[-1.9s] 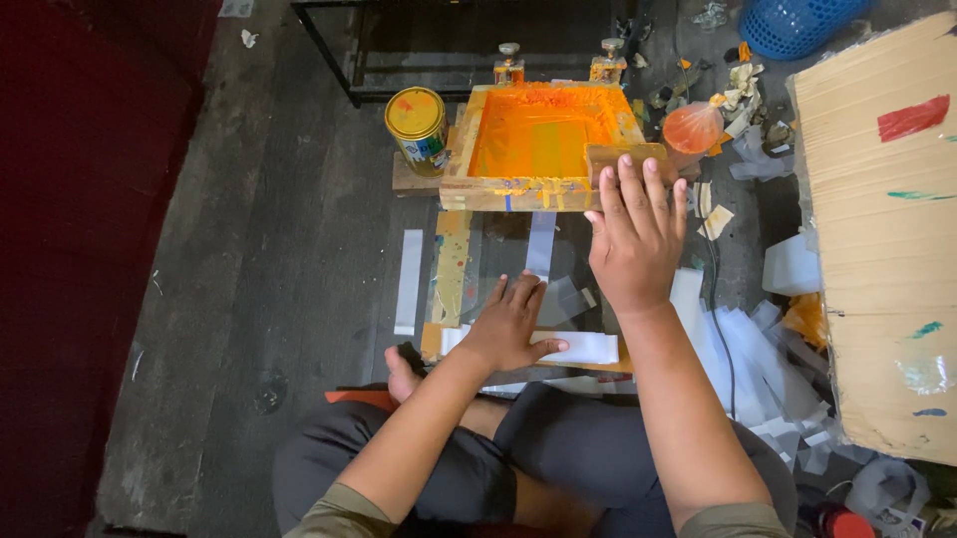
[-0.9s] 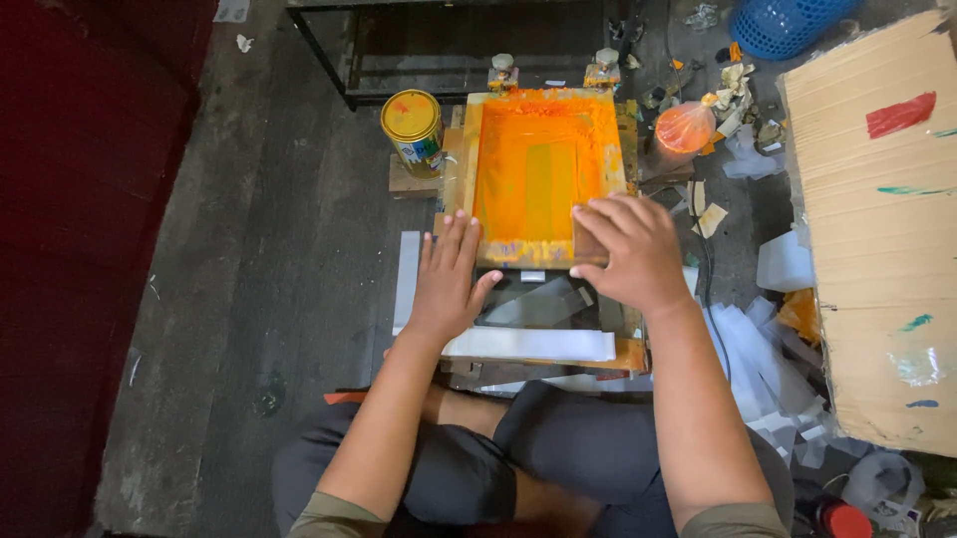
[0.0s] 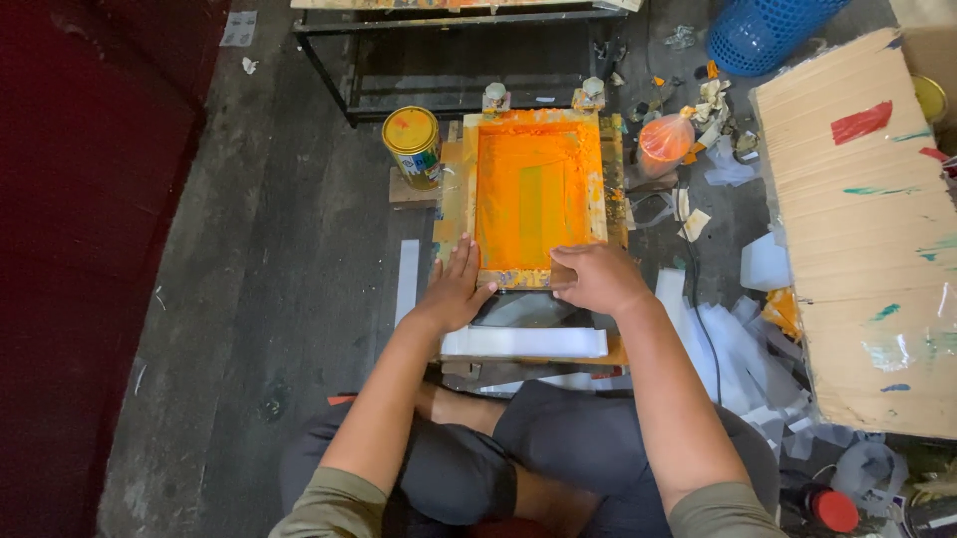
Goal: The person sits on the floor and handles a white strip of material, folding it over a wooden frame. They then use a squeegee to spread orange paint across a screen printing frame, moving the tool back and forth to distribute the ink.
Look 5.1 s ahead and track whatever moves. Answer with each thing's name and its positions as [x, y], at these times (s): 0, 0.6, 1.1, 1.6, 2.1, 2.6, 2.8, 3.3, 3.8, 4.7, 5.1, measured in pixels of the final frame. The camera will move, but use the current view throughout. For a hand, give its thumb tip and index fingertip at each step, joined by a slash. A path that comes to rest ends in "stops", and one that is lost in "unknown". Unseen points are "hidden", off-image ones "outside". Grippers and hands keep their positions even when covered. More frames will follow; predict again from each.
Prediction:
wooden squeegee: [582, 269] [550, 199] [538, 202] [541, 259] [542, 220] [534, 193] [537, 225] [540, 258] [542, 230] [540, 248] [542, 265]
left hand: [496, 282]/[475, 244] [495, 227]/[480, 197] [489, 212]/[480, 181] [488, 271]/[475, 243] [492, 246]/[476, 220] [495, 204]/[482, 179] [488, 239]/[480, 208] [480, 269]/[476, 238] [494, 233]/[479, 203] [493, 243]/[476, 207] [492, 269]/[476, 239]
right hand: [566, 291]/[552, 250] [543, 211]/[531, 207] [531, 222]/[511, 185] [542, 266]/[529, 267] [533, 228]/[525, 222] [529, 209]/[507, 181] [532, 241]/[512, 213] [528, 268]/[532, 273] [534, 240]/[524, 236] [525, 262]/[521, 247] [524, 278]/[520, 261]

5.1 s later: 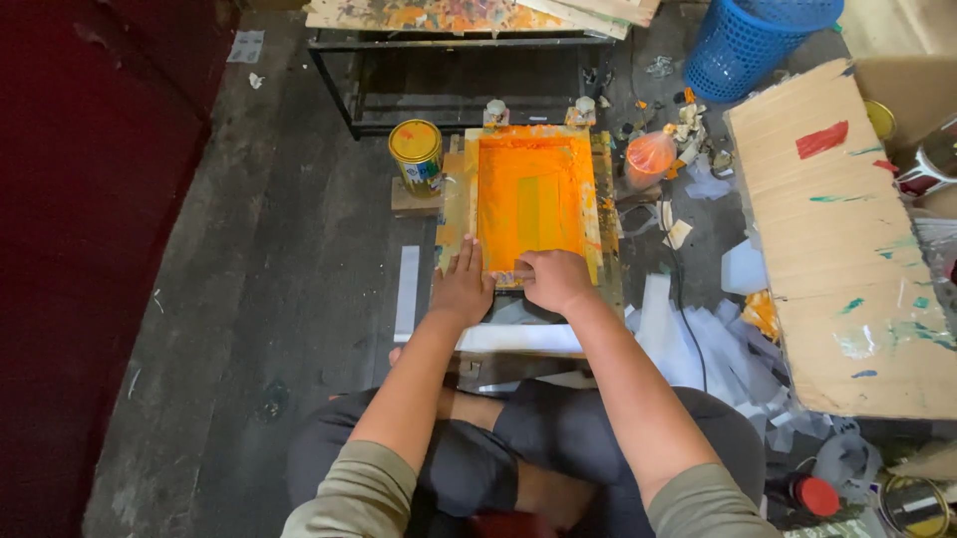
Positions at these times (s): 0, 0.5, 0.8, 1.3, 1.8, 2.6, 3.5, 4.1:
wooden squeegee: [541, 267] [541, 263] [540, 213] [537, 230] [539, 265] [537, 205] [545, 266] [543, 195]
left hand: [494, 270]/[479, 243] [499, 258]/[478, 234] [498, 220]/[478, 196] [493, 236]/[476, 209] [492, 270]/[474, 252] [497, 204]/[476, 181] [492, 275]/[474, 250] [501, 206]/[477, 184]
right hand: [524, 280]/[520, 264] [531, 273]/[526, 266] [527, 220]/[529, 219] [527, 243]/[513, 225] [526, 278]/[521, 275] [521, 213]/[514, 192] [533, 279]/[528, 276] [533, 207]/[521, 186]

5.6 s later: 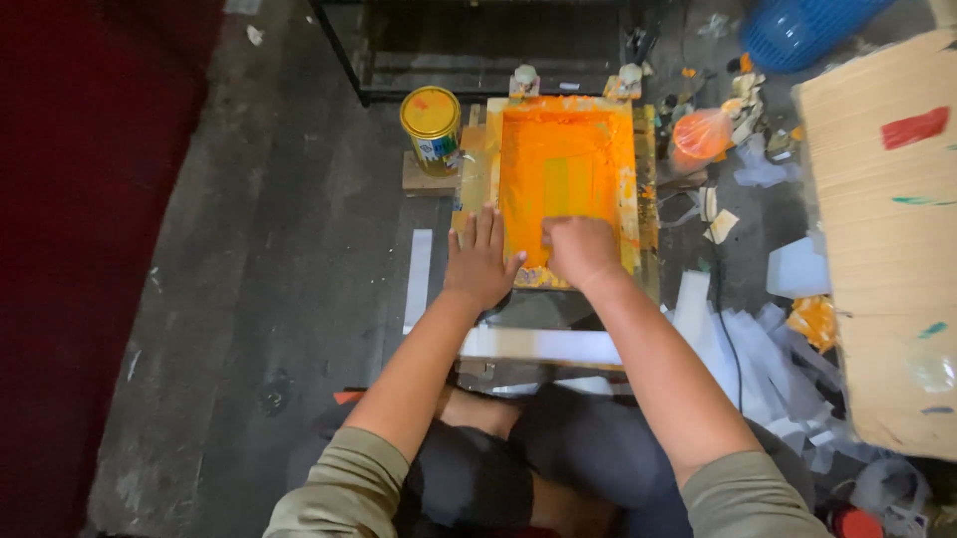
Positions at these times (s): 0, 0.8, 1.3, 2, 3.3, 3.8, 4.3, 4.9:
wooden squeegee: [570, 235] [566, 241] [569, 270] [573, 202] [576, 225] [567, 215] [571, 265] [572, 264]
left hand: [523, 252]/[498, 215] [513, 249]/[499, 212] [515, 285]/[497, 256] [526, 195]/[499, 165] [520, 235]/[496, 204] [522, 204]/[497, 173] [513, 272]/[498, 244] [510, 267]/[498, 248]
right hand: [559, 252]/[548, 234] [559, 263]/[538, 233] [555, 285]/[542, 269] [559, 212]/[548, 200] [559, 226]/[550, 221] [553, 239]/[541, 198] [553, 283]/[547, 249] [564, 282]/[550, 256]

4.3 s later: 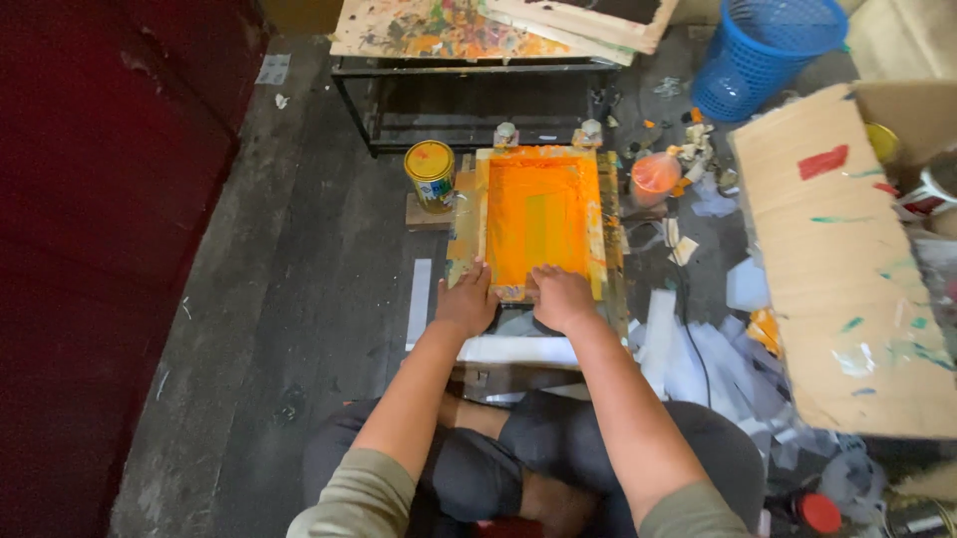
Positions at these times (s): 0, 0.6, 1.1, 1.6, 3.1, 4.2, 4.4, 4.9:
wooden squeegee: [552, 282] [552, 281] [542, 234] [547, 285] [546, 281] [545, 229] [543, 240] [546, 281]
left hand: [501, 288]/[488, 267] [497, 282]/[488, 269] [512, 244]/[493, 222] [505, 299]/[487, 275] [503, 284]/[483, 260] [505, 231]/[486, 208] [503, 234]/[485, 208] [499, 286]/[483, 267]
right hand: [537, 299]/[531, 270] [546, 297]/[533, 275] [536, 252]/[522, 219] [535, 298]/[525, 274] [537, 299]/[522, 274] [531, 244]/[521, 218] [530, 259]/[521, 228] [532, 295]/[521, 273]

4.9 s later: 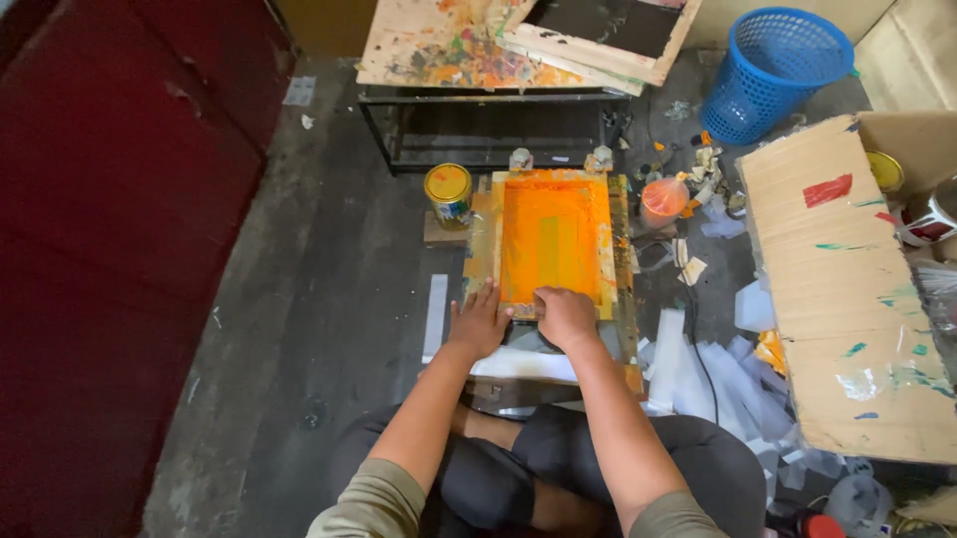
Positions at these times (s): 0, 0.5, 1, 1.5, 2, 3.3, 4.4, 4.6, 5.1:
wooden screen printing frame with orange ink: [550, 242] [550, 242] [550, 242] [550, 242] [550, 241] [557, 216] [556, 237] [554, 241] [563, 239]
wooden squeegee: [559, 302] [558, 275] [558, 246] [568, 298] [608, 299] [619, 249] [607, 289] [601, 293] [612, 291]
translucent white strip: hidden hidden hidden hidden hidden [548, 295] [519, 335] [523, 339] [522, 315]
left hand: [514, 307]/[498, 287] [516, 284]/[500, 267] [518, 252]/[503, 228] [514, 298]/[500, 281] [515, 318]/[498, 289] [546, 324]/[546, 309] [494, 337]/[506, 328] [483, 341]/[491, 329] [483, 323]/[482, 306]
right hand: [545, 315]/[535, 294] [544, 291]/[534, 277] [547, 265]/[535, 236] [562, 312]/[545, 297] [602, 317]/[581, 293] [583, 275]/[605, 245] [580, 315]/[580, 273] [578, 324]/[574, 279] [534, 357]/[536, 320]

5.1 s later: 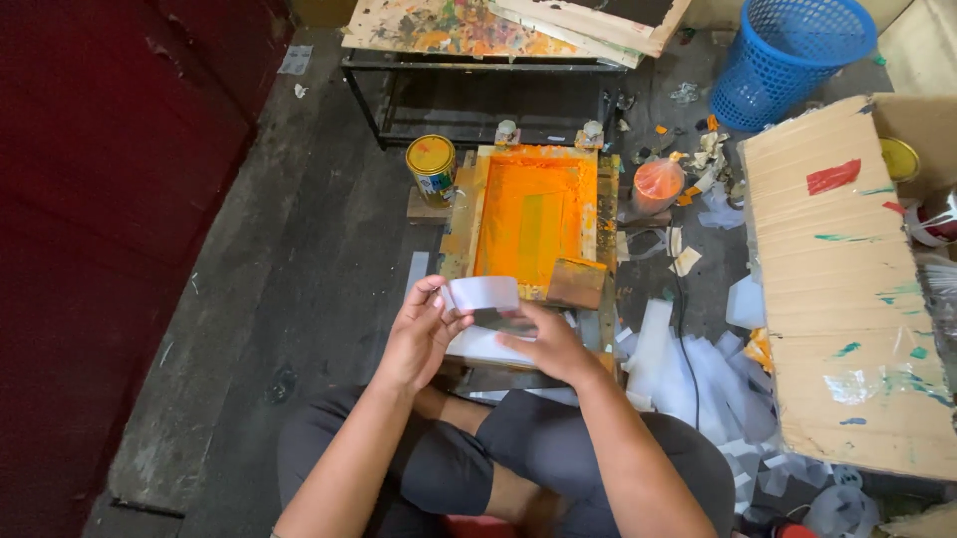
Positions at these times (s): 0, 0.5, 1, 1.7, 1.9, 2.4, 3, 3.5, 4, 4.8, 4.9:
translucent white strip: [483, 293] [529, 267] [541, 295] [548, 301] [529, 300] [483, 290] [480, 289] [479, 284] [470, 296] [472, 290] [475, 288]
left hand: [440, 300]/[442, 281] [446, 283]/[455, 268] [478, 305]/[475, 282] [482, 311]/[474, 285] [462, 303]/[454, 280] [414, 289]/[409, 275] [411, 290]/[403, 277] [394, 283]/[412, 258] [489, 280]/[501, 252] [485, 273]/[500, 266] [464, 274]/[478, 271]
right hand: [495, 339]/[503, 301] [593, 282]/[586, 267] [517, 310]/[521, 294] [521, 298]/[514, 295] [529, 294]/[521, 291] [538, 282]/[529, 278] [546, 284]/[539, 270] [555, 281]/[545, 268] [540, 292]/[529, 276] [545, 290]/[536, 274] [548, 288]/[539, 274]

